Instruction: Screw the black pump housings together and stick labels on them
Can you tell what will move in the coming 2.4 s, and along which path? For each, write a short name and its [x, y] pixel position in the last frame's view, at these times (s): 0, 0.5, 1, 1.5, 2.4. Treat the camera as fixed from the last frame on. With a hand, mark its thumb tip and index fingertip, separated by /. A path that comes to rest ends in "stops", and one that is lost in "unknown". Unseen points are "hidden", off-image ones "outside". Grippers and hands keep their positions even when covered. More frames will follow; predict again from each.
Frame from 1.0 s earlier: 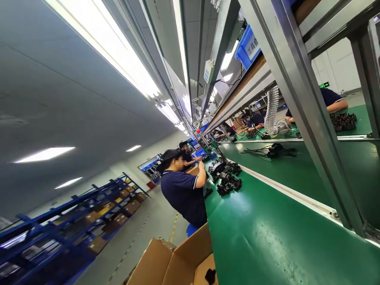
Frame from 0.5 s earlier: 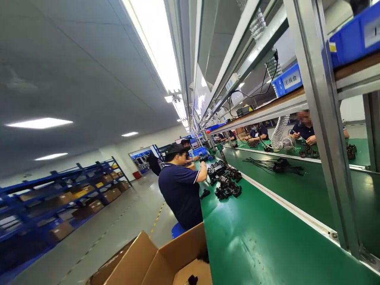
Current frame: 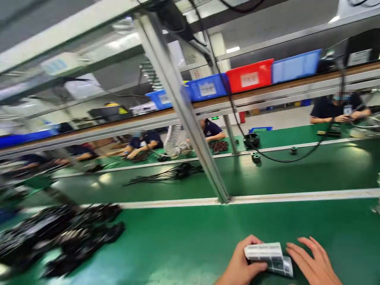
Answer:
curled white sheet of labels: [268, 258] [274, 258] [271, 258] [276, 275] [271, 283]
left hand: [274, 276]/[265, 257] [274, 273]/[268, 247] [269, 264]/[257, 225] [272, 269]/[268, 253] [263, 255]/[261, 248]

